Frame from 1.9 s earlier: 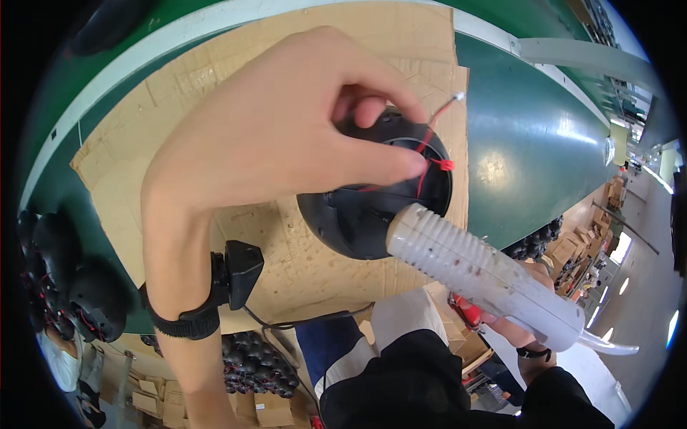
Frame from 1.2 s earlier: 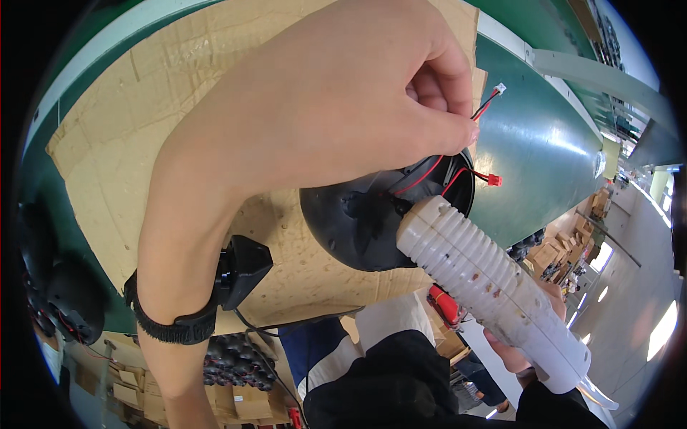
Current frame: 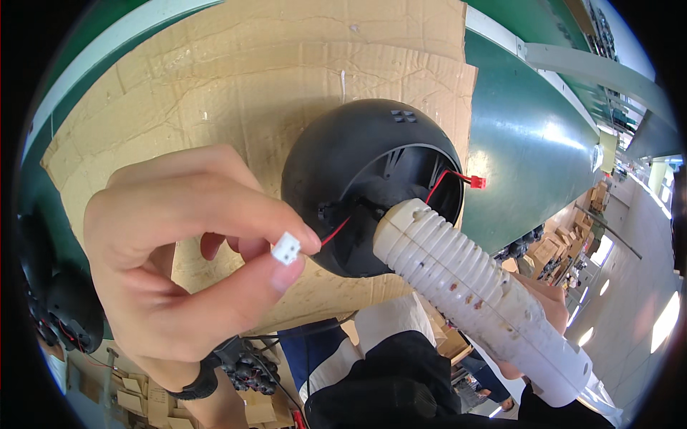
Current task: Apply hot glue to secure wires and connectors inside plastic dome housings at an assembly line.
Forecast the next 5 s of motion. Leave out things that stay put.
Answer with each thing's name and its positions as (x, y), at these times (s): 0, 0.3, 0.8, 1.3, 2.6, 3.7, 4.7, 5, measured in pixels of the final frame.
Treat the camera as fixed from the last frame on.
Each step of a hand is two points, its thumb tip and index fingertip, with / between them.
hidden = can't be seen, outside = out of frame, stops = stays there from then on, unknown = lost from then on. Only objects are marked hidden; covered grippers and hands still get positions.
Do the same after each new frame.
white hot glue gun: (481, 298) (484, 305) (502, 300) (505, 305) (510, 302) (605, 305) (529, 291) (546, 252)
black dome housing with wires: (371, 188) (371, 188) (371, 188) (371, 188) (371, 188) (249, 362) (520, 150) (548, 155)
left hand: (277, 273)/(283, 243) (297, 253)/(297, 214) (409, 175)/(451, 154) (488, 167)/(472, 164) (368, 309)/(388, 287) (304, 397)/(151, 325) (514, 188)/(536, 119) (425, 127)/(389, 67)
right hand: (476, 340)/(477, 308) (480, 342)/(484, 308) (503, 312)/(512, 287) (498, 344)/(507, 301) (501, 339)/(511, 309) (578, 360)/(574, 306) (516, 298)/(516, 285) (534, 268)/(532, 253)

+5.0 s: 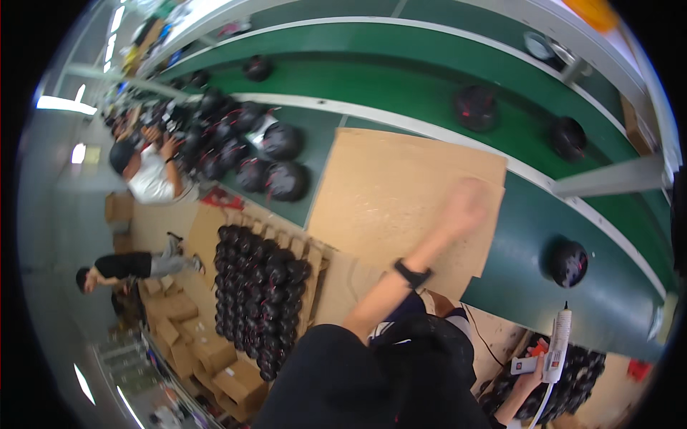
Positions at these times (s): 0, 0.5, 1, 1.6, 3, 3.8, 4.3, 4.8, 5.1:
white hot glue gun: (556, 346) (554, 335) (543, 345) (520, 364) (486, 306) (479, 291) (486, 297) stops
black dome housing with wires: (286, 180) (291, 180) (524, 236) (543, 240) stops
black dome housing with wires: (566, 137) (566, 137) (566, 137) (576, 147) (457, 247) stops
left hand: (488, 210)/(483, 185) (300, 175)/(267, 166) (508, 257)/(521, 209) (566, 156)/(572, 118) (455, 232)/(462, 218) (472, 217)/(469, 216) (469, 217)/(467, 215) (429, 252)/(439, 246) (430, 250)/(440, 243)
right hand: (542, 355)/(545, 345) (536, 342)/(545, 334) (529, 352)/(538, 342) (506, 374)/(511, 361) (470, 329)/(477, 302) (468, 303)/(475, 291) (469, 313)/(475, 302) (469, 304)/(477, 296) (472, 306)/(480, 297)

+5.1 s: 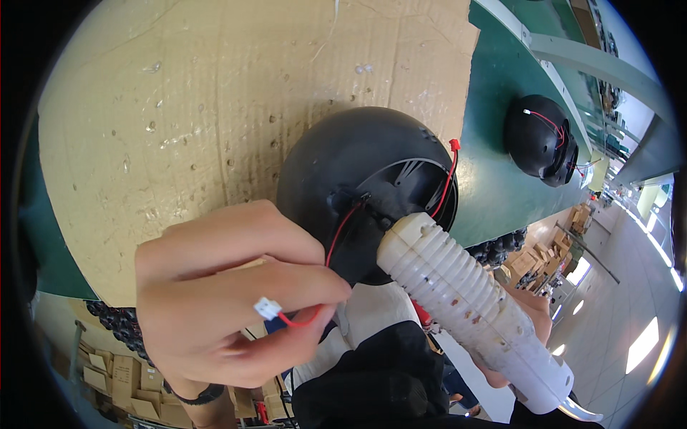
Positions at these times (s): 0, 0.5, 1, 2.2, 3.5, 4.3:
white hot glue gun: (474, 309) (468, 309) (464, 345) (460, 331) (478, 334) (518, 306)
black dome housing with wires: (367, 191) (367, 191) (367, 191) (367, 191) (367, 191) (372, 207)
left hand: (307, 308)/(333, 288) (306, 286)/(321, 233) (222, 207)/(234, 157) (468, 192)/(468, 183) (321, 264)/(350, 261) (311, 278)/(398, 132)
right hand: (461, 344)/(470, 317) (465, 342)/(469, 314) (478, 376)/(483, 337) (447, 370)/(463, 349) (457, 380)/(465, 351) (501, 352)/(501, 316)

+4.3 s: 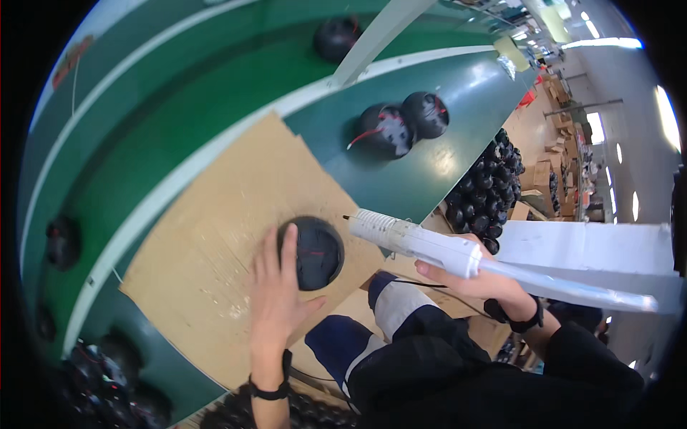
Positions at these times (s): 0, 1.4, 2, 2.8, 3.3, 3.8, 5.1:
white hot glue gun: (416, 242) (512, 198) (505, 183) (390, 253) (380, 254) (384, 249) (405, 232)
black dome housing with wires: (310, 253) (391, 121) stops
black dome housing with wires: (337, 39) (359, 12) (349, 203) (288, 229) stops
left hand: (319, 297)/(293, 225) (372, 33)/(329, 2) (390, 217)/(317, 192) (268, 240)/(263, 230) (266, 226)/(260, 219) (266, 268)/(261, 255) (331, 192)/(327, 183)
right hand: (421, 272)/(419, 253) (513, 215)/(506, 206) (513, 207)/(491, 196) (407, 278)/(390, 260) (389, 277)/(378, 259) (396, 270)/(386, 252) (419, 276)/(411, 261)

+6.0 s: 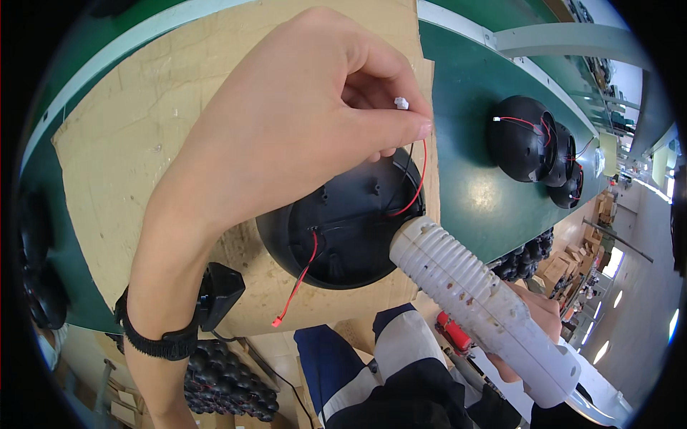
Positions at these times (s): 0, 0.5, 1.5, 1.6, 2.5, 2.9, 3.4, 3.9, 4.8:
white hot glue gun: (485, 307) (481, 314) (505, 312) (510, 316) (539, 249) (539, 276) (552, 141) (281, 120) (281, 120)
black dome housing with wires: (341, 214) (341, 214) (341, 214) (342, 205) (188, 276) (479, 230) (522, 207) stops
left hand: (417, 128)/(412, 127) (369, 154)/(370, 144) (292, 320)/(275, 146) (304, 320)/(273, 140) (237, 327)/(134, 233) (439, 264)/(463, 177) (180, 199)/(179, 173) (104, 267)/(81, 255) (99, 314)/(84, 294)
right hand: (479, 339)/(479, 312) (482, 348)/(481, 325) (485, 357)/(502, 332) (484, 354)/(501, 334) (483, 270)/(491, 247) (494, 284)/(500, 271) (476, 195)/(503, 150) (258, 42)/outside unknown

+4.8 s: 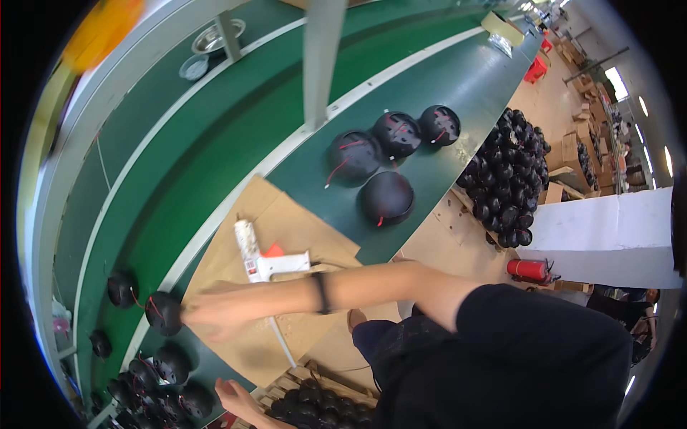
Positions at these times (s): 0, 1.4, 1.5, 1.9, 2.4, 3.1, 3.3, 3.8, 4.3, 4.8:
black dome housing with wires: (354, 157) (408, 209) (397, 266) (346, 418) outside outside outside outside hidden hidden
black dome housing with wires: (386, 198) outside (390, 425) (436, 401) outside outside outside outside hidden hidden
black dome housing with wires: (164, 312) (191, 379) stops
left hand: (231, 379)/(219, 375) (414, 425)/outside (404, 421)/outside (434, 407)/(439, 416) outside outside outside outside outside (394, 420)/(395, 421)
right hand: (218, 334)/(190, 314) (423, 236)/(408, 199) (417, 293)/(391, 269) (368, 416)/(329, 427) outside outside outside outside outside (403, 377)/(402, 373)

